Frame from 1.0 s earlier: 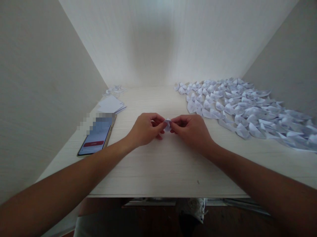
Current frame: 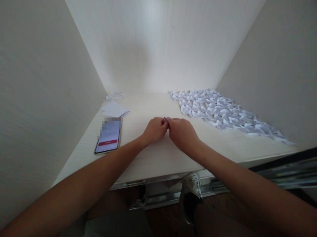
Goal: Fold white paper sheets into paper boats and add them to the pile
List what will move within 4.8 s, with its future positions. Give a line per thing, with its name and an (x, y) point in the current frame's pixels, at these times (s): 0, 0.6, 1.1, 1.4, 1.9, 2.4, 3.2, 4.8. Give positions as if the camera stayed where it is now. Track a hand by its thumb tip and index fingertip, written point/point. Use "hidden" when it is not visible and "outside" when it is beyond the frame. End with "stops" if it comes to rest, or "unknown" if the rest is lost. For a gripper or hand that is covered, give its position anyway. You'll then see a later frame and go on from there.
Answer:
small white paper boat: (166, 120) (181, 128) (178, 128) (182, 130) (183, 127) (184, 129) (184, 129) hidden
left hand: (168, 121)/(166, 130) (180, 133)/(184, 122) (182, 130)/(178, 126) (182, 132)/(180, 128) (182, 130)/(183, 129) (182, 130)/(183, 130) (184, 131)/(182, 131) (184, 150)/(185, 150)
right hand: (172, 124)/(167, 123) (185, 130)/(182, 128) (182, 131)/(182, 130) (185, 131)/(182, 132) (187, 130)/(182, 129) (187, 130)/(182, 130) (186, 131)/(182, 131) (176, 104)/(175, 105)

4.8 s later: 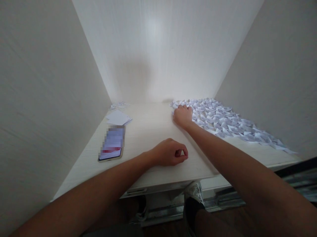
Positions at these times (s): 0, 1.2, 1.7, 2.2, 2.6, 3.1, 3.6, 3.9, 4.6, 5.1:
white paper sheet: (117, 117) (117, 117) (117, 117) (117, 117) (125, 118) (124, 110) (188, 121) (187, 129) (184, 132) (181, 131)

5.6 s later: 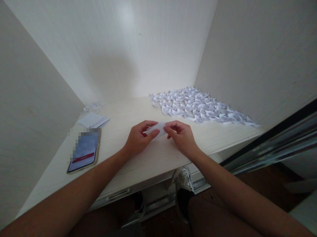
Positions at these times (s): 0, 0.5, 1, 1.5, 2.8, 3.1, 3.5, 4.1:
white paper sheet: (158, 130) (158, 133) (160, 140) (160, 141) (160, 137) stops
left hand: (160, 130)/(158, 124) (159, 128)/(160, 122) (161, 134)/(164, 128) (162, 133)/(160, 129) (159, 130)/(157, 127) stops

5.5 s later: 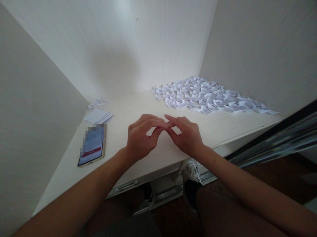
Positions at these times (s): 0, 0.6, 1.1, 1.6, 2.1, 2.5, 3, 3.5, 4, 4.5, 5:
white paper sheet: (155, 130) (156, 119) (169, 124) (166, 120) (167, 118) (167, 117) (167, 119) (168, 121) (167, 123) (167, 125) (166, 127)
left hand: (165, 126)/(167, 128) (150, 109)/(142, 108) (163, 133)/(166, 118) (162, 126)/(165, 121) (161, 125)/(164, 122) (163, 126)/(163, 124) (164, 125)/(162, 125) (164, 123)/(161, 118) (165, 124)/(161, 120) (166, 125)/(163, 121) (166, 125)/(163, 122)
right hand: (165, 126)/(161, 117) (164, 126)/(163, 120) (173, 116)/(172, 116) (171, 122)/(170, 113) (168, 126)/(168, 122) (168, 124)/(168, 122) (169, 122)/(172, 125) (169, 123)/(173, 117) (169, 122)/(172, 121) (168, 122)/(170, 122) (167, 123)/(167, 125)

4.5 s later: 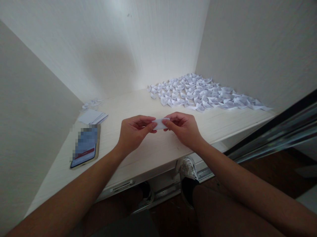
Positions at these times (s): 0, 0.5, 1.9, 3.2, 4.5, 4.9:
left hand: (159, 124)/(156, 120) (159, 124)/(156, 121) (160, 125)/(154, 116) (167, 125)/(166, 127) (157, 120)/(153, 113) (158, 122)/(154, 111)

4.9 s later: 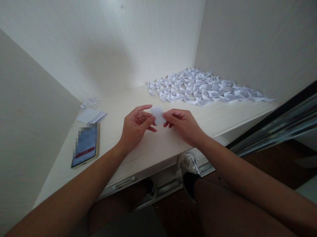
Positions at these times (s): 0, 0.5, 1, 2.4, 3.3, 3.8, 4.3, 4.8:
white paper sheet: (158, 116) (160, 118) (160, 119) (155, 129) (153, 130) stops
left hand: (157, 118)/(153, 107) (158, 118)/(158, 107) (157, 120)/(156, 111) (154, 125)/(150, 116) (150, 127)/(155, 127) (150, 128)/(156, 130) stops
right hand: (161, 114)/(162, 120) (163, 113)/(162, 118) (163, 114)/(160, 119) (155, 133)/(156, 128) (156, 133)/(156, 132) (156, 133)/(155, 131) stops

